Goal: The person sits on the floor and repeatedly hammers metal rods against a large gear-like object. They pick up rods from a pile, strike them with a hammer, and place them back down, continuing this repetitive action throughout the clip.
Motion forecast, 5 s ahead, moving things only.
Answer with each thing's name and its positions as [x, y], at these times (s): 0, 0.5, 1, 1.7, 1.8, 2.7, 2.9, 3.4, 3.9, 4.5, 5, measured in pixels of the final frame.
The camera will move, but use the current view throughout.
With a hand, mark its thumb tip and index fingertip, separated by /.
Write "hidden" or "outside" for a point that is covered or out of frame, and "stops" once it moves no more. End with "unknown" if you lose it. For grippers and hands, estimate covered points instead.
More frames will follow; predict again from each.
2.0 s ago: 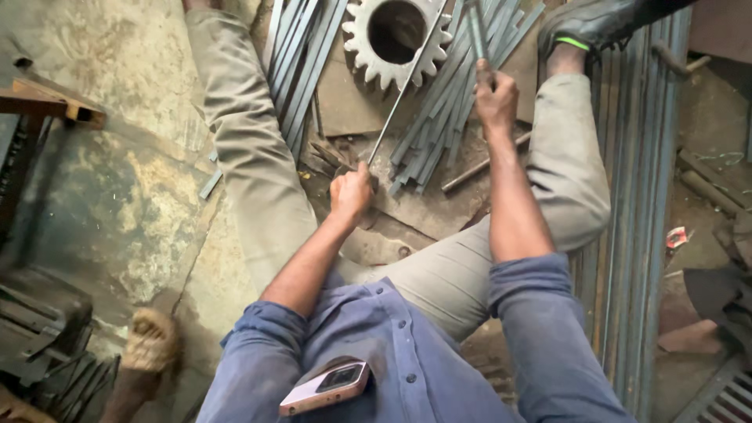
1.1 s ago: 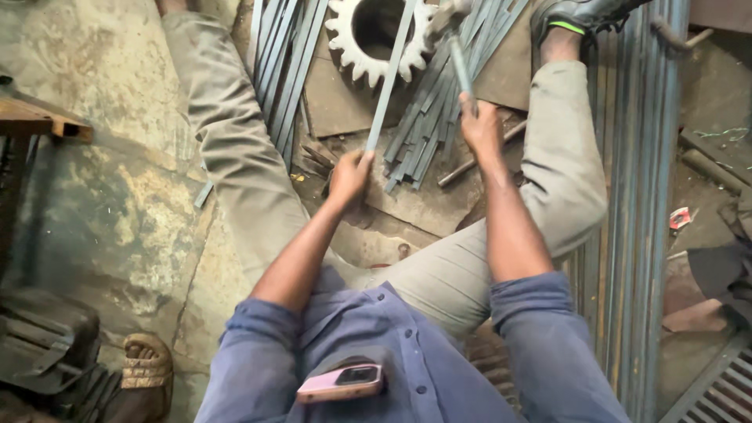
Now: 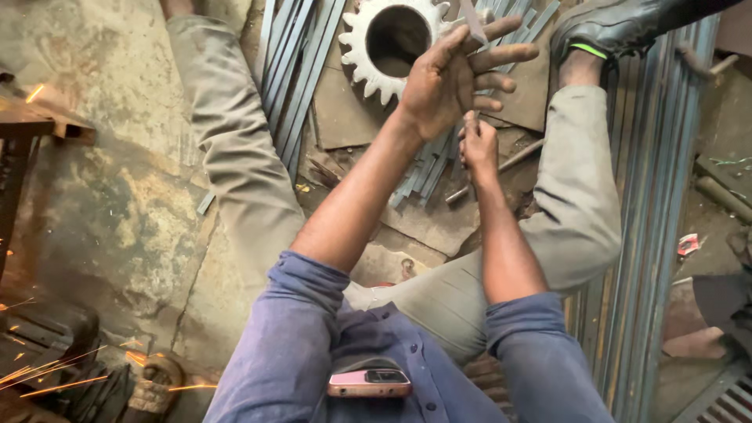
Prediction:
metal-handled hammer: [469, 112] [547, 60] [497, 54] [505, 81] [480, 78] [435, 95] [437, 95] [440, 99] [440, 102] [439, 103] [446, 91]
flat steel strip: [470, 16] [419, 64] [418, 64] hidden hidden hidden hidden hidden hidden hidden hidden
flat steel strip: hidden hidden hidden hidden [306, 79] [329, 59] [330, 40] [392, 8] outside outside [389, 46]
left hand: [455, 26]/[510, 21] [392, 129]/[392, 148] [389, 147]/[386, 161] [312, 128]/[281, 120] [310, 138]/[280, 127] [323, 145]/[323, 139] [336, 137]/[339, 126] [392, 62]/[417, 59] [405, 7]/[439, 17] [398, 12]/[423, 16] [395, 118]/[399, 131]
right hand: [471, 115]/[463, 137] [519, 108]/[509, 102] [483, 100]/[485, 117] [494, 112]/[488, 133] [476, 113]/[472, 132] [437, 129]/[451, 139] [439, 131]/[447, 139] [440, 130]/[448, 142] [438, 129]/[446, 142] [437, 132]/[444, 144] [453, 115]/[445, 142]

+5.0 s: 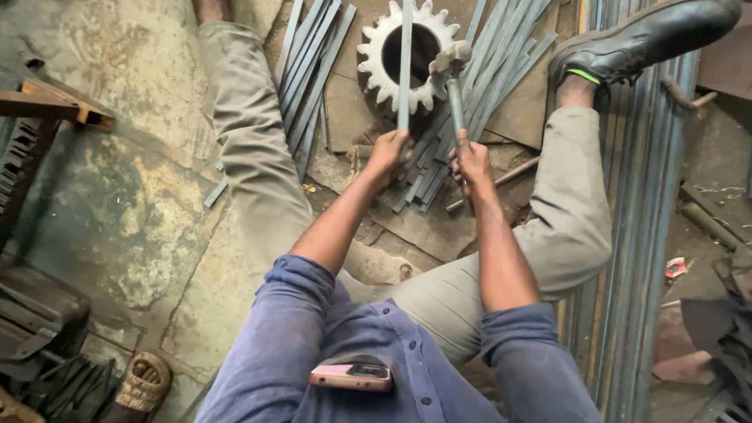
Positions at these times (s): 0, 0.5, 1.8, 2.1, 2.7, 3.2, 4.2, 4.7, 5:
metal-handled hammer: [456, 108] [497, 98] [485, 55] [484, 102] [565, 122] [533, 135] [474, 164] [466, 165] [467, 166]
flat steel strip: [405, 65] [443, 60] [409, 131] [400, 121] [312, 107] [346, 119] outside [430, 27] [439, 33]
left hand: [406, 131]/[409, 144] [419, 110]/[416, 136] [393, 165]/[391, 177] [383, 167]/[377, 171] [327, 132]/[322, 131] [354, 140]/[346, 133] outside [406, 61]/[416, 54] [444, 85]/[448, 73]
right hand: [462, 130]/[453, 156] [495, 129]/[479, 139] [481, 88]/[482, 102] [468, 130]/[469, 149] [564, 148]/[540, 131] [635, 122]/[581, 105] [481, 147]/[466, 169] [473, 145]/[458, 167] [473, 145]/[459, 168]

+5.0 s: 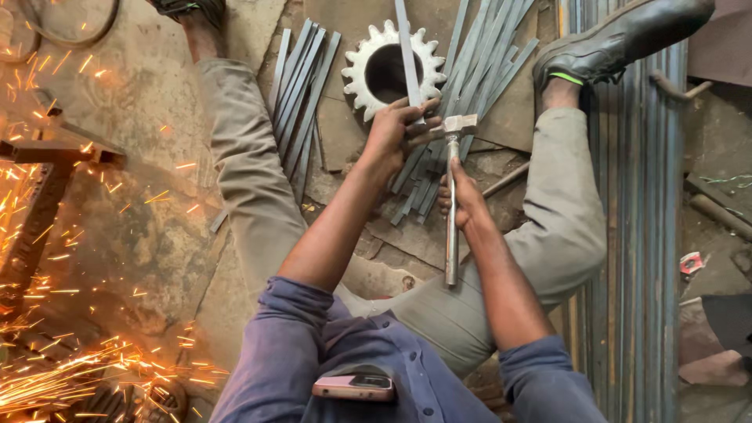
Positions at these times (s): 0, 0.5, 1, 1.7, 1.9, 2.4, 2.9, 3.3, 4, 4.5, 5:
metal-handled hammer: [452, 179] [447, 182] [447, 185] [462, 139] [465, 108] [450, 94] [495, 39] [458, 95] [498, 159] [490, 155] [495, 141]
flat steel strip: [408, 56] [416, 31] [426, 31] [408, 109] [408, 107] [393, 148] [390, 163] [391, 159] hidden hidden hidden
left hand: [417, 106]/[422, 93] [411, 54]/[442, 52] [416, 36]/[447, 56] [394, 148]/[393, 159] [390, 156]/[391, 164] [377, 196]/[377, 204] [373, 213]/[372, 224] [371, 211]/[368, 220] [423, 168]/[412, 147] [226, 234]/[231, 223] [261, 342]/[275, 301]
right hand: [456, 158]/[445, 181] [451, 160]/[440, 183] [451, 161]/[440, 185] [465, 140]/[451, 160] [461, 121]/[456, 136] [450, 108]/[449, 121] [493, 62]/[476, 73] [455, 105]/[461, 117] [484, 156]/[485, 161] [472, 152]/[474, 152] [480, 153]/[487, 144]

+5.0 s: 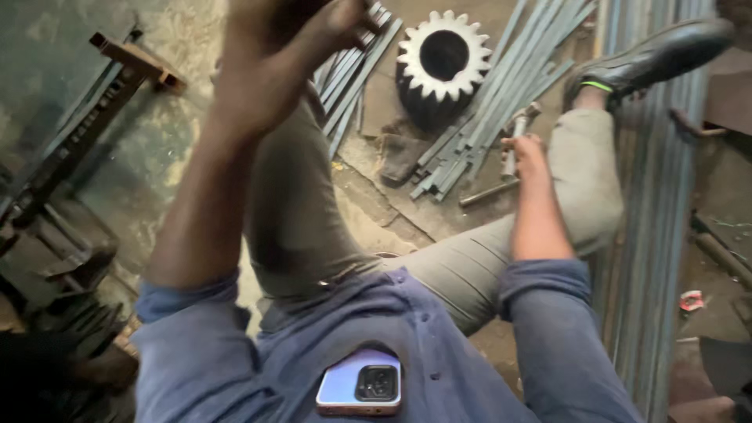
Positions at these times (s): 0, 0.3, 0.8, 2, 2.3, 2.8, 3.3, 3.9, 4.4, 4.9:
metal-handled hammer: [517, 132] [515, 144] [520, 149] [497, 134] [484, 131] [498, 148] [486, 161] [613, 59] [485, 63] [474, 79]
flat steel strip: hidden hidden [321, 63] [405, 71] [412, 41] [410, 62] [431, 56] [458, 49] [450, 77] [455, 58]
left hand: [342, 13]/[356, 2] [350, 8]/[358, 11] [304, 106]/[293, 102] [392, 113]/[387, 118] [393, 114]/[389, 93] [394, 114]/[388, 98] [412, 95]/[411, 120] [419, 99]/[413, 123] [423, 106]/[419, 119] [418, 104]/[412, 124]
right hand: [501, 139]/[509, 134] [506, 145]/[512, 140] [514, 147]/[516, 146] [484, 126]/[488, 128] [472, 121]/[475, 123] [490, 145]/[492, 144] [481, 156]/[479, 161] [581, 82]/[584, 63] [476, 90]/[475, 103] [470, 100]/[478, 109]

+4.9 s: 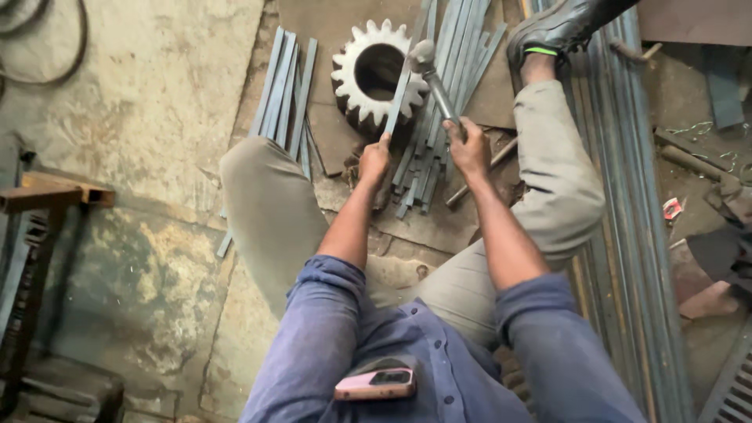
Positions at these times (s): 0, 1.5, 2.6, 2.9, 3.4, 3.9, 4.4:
metal-handled hammer: [441, 96] [468, 75] [496, 55] [444, 104] [448, 113] [450, 122] [447, 110]
flat steel strip: [405, 73] [404, 72] [402, 86] [400, 94] [419, 37] [441, 7] [407, 72]
left hand: [387, 134]/[388, 154] [382, 145]/[381, 169] [379, 158]/[377, 183] [379, 161]/[375, 186] [413, 84]/[430, 81] [437, 18]/[455, 31] [395, 105]/[399, 119]
right hand: [446, 121]/[455, 123] [450, 104]/[449, 116] [479, 95]/[472, 99] [451, 137]/[458, 150] [452, 139]/[457, 155] [450, 138]/[456, 156] [451, 140]/[450, 164]

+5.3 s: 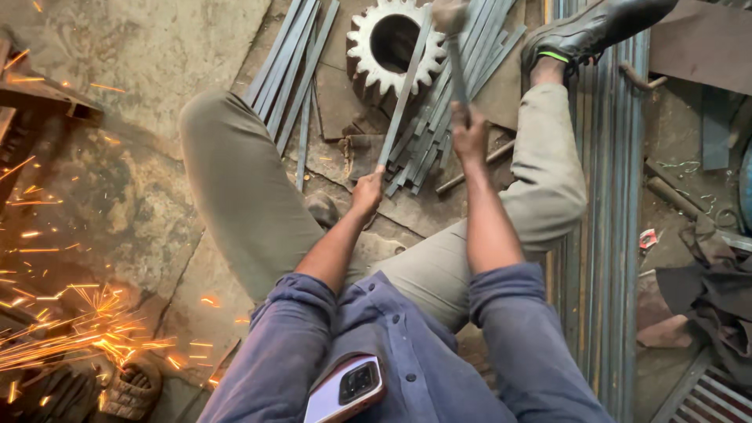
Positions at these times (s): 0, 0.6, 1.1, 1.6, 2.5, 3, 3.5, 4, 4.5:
metal-handled hammer: [456, 68] [444, 86] [448, 102] [449, 110] [510, 49] [461, 46] [456, 59] [572, 29] [494, 103]
flat steel strip: [403, 96] [404, 90] [434, 15] outside [416, 47] [400, 74] [390, 100] [400, 124] [403, 122]
left hand: [381, 167]/[382, 189] [383, 157]/[383, 179] [427, 53]/[441, 57] [444, 0]/[465, 11] [383, 109]/[376, 119] [363, 142]/[360, 140] [350, 168]/[347, 168] [361, 205]/[353, 191] [387, 183]/[380, 187]
right hand: [455, 103]/[457, 117] [445, 119]/[453, 138] [447, 122]/[450, 146] [448, 122]/[446, 148] [492, 92]/[478, 107] [463, 87]/[466, 110] [469, 86]/[476, 106] [546, 68]/[528, 65] [479, 117]/[478, 134]

